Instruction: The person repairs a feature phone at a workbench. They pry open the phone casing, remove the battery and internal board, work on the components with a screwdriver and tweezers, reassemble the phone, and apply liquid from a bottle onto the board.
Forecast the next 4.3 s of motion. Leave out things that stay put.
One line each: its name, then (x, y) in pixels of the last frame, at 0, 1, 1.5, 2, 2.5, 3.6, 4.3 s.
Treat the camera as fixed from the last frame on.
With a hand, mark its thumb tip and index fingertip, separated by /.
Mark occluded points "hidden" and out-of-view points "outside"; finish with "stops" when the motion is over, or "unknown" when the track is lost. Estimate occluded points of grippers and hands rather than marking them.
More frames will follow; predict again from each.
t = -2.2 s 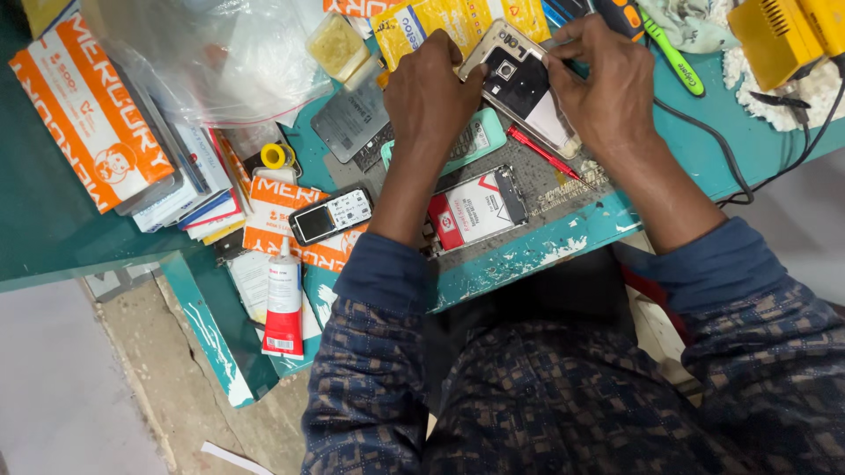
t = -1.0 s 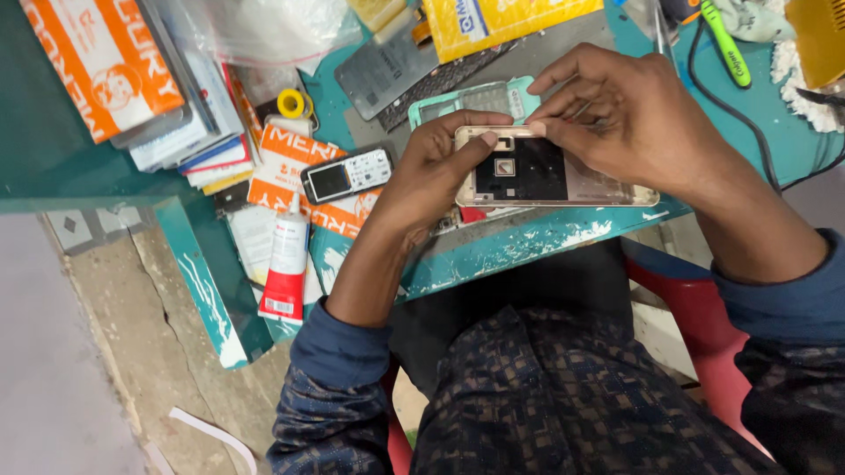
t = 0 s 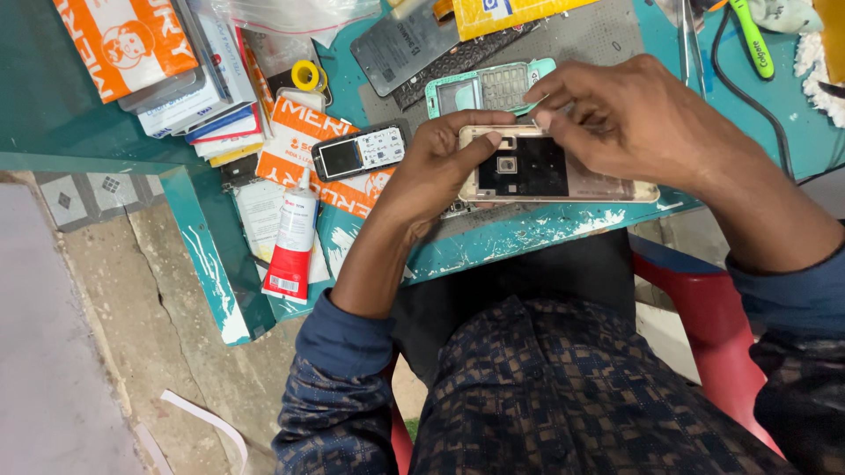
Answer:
gold smartphone back housing: (557, 165) (408, 140) (453, 158) (553, 204) (562, 210) (413, 221) (429, 237)
smartphone body with black screen and red-white battery: (506, 174) (506, 174) (506, 174) hidden hidden (550, 219) (565, 225)
left hand: (501, 139)/(517, 123) (350, 140)/(358, 115) (395, 156)/(402, 131) (500, 182)/(505, 152) (513, 192)/(517, 160) (357, 229)/(358, 195) (377, 245)/(383, 217)
right hand: (550, 127)/(546, 98) (558, 169)/(561, 161) (571, 162)/(562, 157) (546, 180)/(548, 165) (552, 183)/(555, 166) (568, 226)/(560, 179) (578, 250)/(577, 197)

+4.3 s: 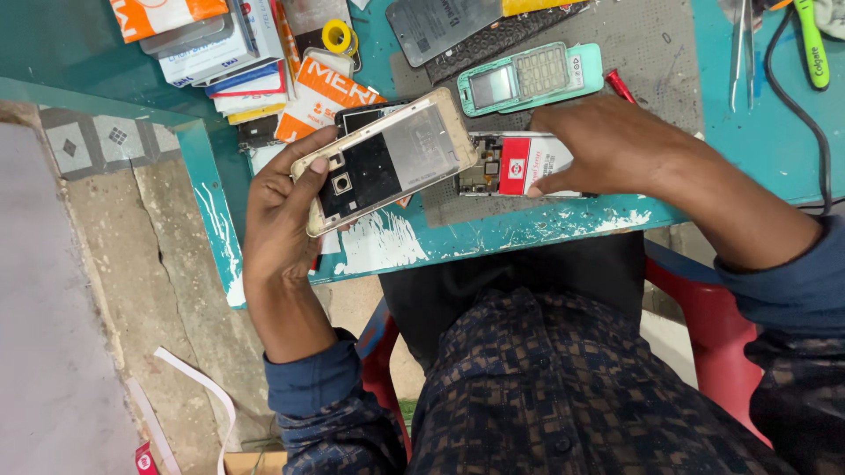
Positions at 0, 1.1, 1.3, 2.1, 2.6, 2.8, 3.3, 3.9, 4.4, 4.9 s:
gold smartphone back housing: (384, 161) (523, 202) (528, 204) (535, 217) (537, 220) (540, 219) (539, 224) (542, 218) (534, 217) (534, 205)
smartphone body with black screen and red-white battery: (527, 165) (530, 156) (530, 161) (533, 186) (535, 183) (537, 186) (539, 201) (542, 212) (533, 219) (534, 207)
left hand: (325, 159)/(337, 136) (477, 184)/(479, 173) (479, 198)/(480, 178) (490, 224)/(476, 171) (492, 249)/(468, 184) (495, 245)/(474, 184) (497, 240)/(474, 185) (491, 221)/(471, 189) (493, 241)/(484, 210) (510, 222)/(514, 204)
right hand: (540, 196)/(544, 142) (563, 177)/(555, 140) (556, 183)/(547, 150) (567, 194)/(548, 172) (563, 193)/(547, 168) (565, 197)/(548, 174) (566, 215)/(544, 187) (570, 238)/(537, 199) (573, 217)/(558, 194) (579, 206)/(561, 187)

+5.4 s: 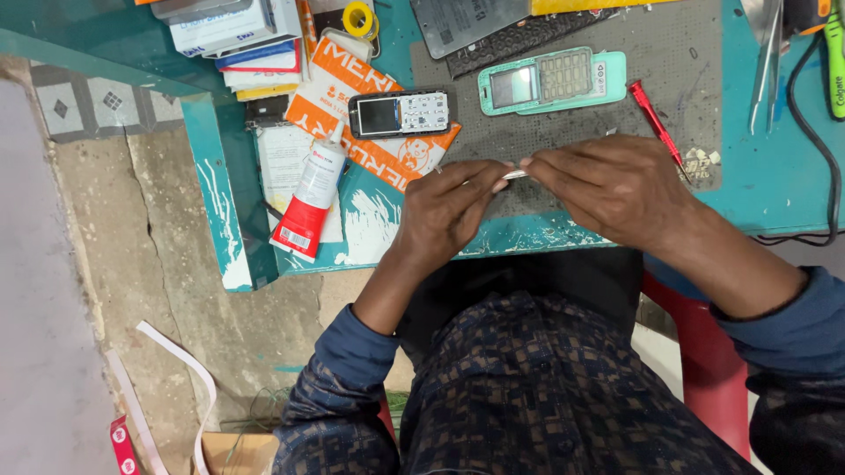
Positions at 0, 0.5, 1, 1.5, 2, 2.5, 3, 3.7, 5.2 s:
gold smartphone back housing: (516, 173) (539, 166) (548, 163) (555, 156) (482, 109) (456, 97) (507, 125) (479, 122) (511, 109)
smartphone body with black screen and red-white battery: (516, 175) (538, 170) (547, 168) (555, 159) (482, 112) (453, 102) (506, 128) (479, 123) (512, 115)
left hand: (503, 187)/(507, 167) (501, 183)/(509, 159) (499, 180)/(506, 158) (502, 167)/(510, 145) (477, 134)/(483, 133) (478, 128)/(489, 108) (452, 151)/(468, 115) (464, 129)/(466, 106) (501, 114)/(488, 72)
right hand: (552, 178)/(529, 163) (590, 176)/(574, 146) (590, 168)/(576, 137) (572, 164)/(584, 124) (539, 148)/(540, 111) (524, 143)/(523, 98) (540, 146)/(556, 79) (537, 140)/(494, 118) (537, 144)/(552, 116)

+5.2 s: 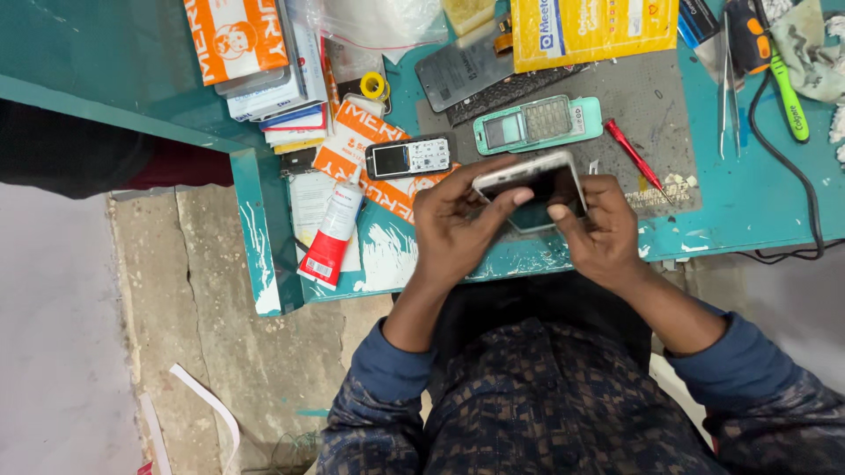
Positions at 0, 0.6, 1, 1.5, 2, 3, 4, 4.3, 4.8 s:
gold smartphone back housing: (529, 185) (522, 188) (530, 161) (538, 165) (543, 162) (529, 184) (571, 193) (558, 199) (536, 201)
smartphone body with black screen and red-white battery: (531, 190) (522, 188) (530, 161) (538, 165) (543, 162) (529, 192) (570, 196) (558, 201) (535, 204)
left hand: (521, 194)/(507, 160) (497, 163)/(493, 135) (499, 179)/(499, 161) (531, 196)/(534, 182) (524, 190)/(521, 170) (486, 187)/(478, 157) (513, 203)/(512, 185) (502, 213)/(504, 196) (500, 213)/(503, 194)
right hand: (555, 211)/(567, 187) (546, 216)/(547, 188) (553, 208)/(552, 180) (552, 211)/(536, 186) (554, 212)/(536, 186) (564, 212)/(561, 182) (617, 194)/(625, 174) (596, 211)/(609, 180) (594, 204)/(598, 173)

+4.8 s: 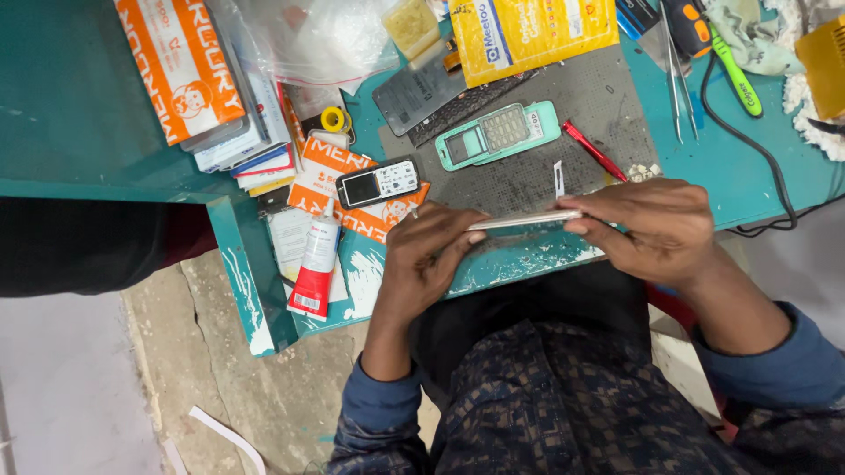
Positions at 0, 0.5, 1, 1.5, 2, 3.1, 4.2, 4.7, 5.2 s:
gold smartphone back housing: (508, 222) (505, 205) (506, 181) (529, 152) (509, 187) (495, 187) (472, 174) (468, 174) (465, 174)
smartphone body with black screen and red-white battery: (508, 224) (505, 209) (506, 181) (524, 155) (510, 194) (495, 189) (473, 175) (469, 176) (465, 176)
left hand: (477, 236)/(477, 217) (459, 221)/(439, 186) (491, 205)/(480, 173) (529, 238)/(514, 204) (489, 242)/(416, 190) (466, 194)/(453, 171) (448, 185)/(435, 161) (442, 182)/(428, 159) (440, 183)/(427, 158)
right hand: (564, 219)/(562, 190) (551, 218)/(558, 194) (539, 219)/(533, 198) (549, 204)/(527, 201) (559, 201)/(559, 183) (571, 210)/(505, 182) (546, 200)/(482, 165) (538, 202)/(473, 165) (537, 198)/(476, 165)

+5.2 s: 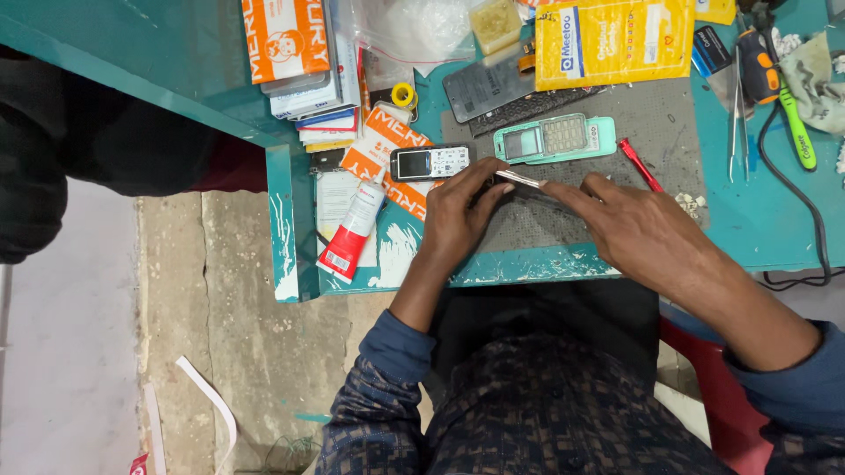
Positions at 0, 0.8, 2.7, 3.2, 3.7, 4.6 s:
right hand: (604, 221)/(551, 178) (603, 223)/(548, 177) (679, 211)/(624, 202) (680, 214)/(623, 205) (681, 210)/(623, 200) (596, 183)/(608, 139)

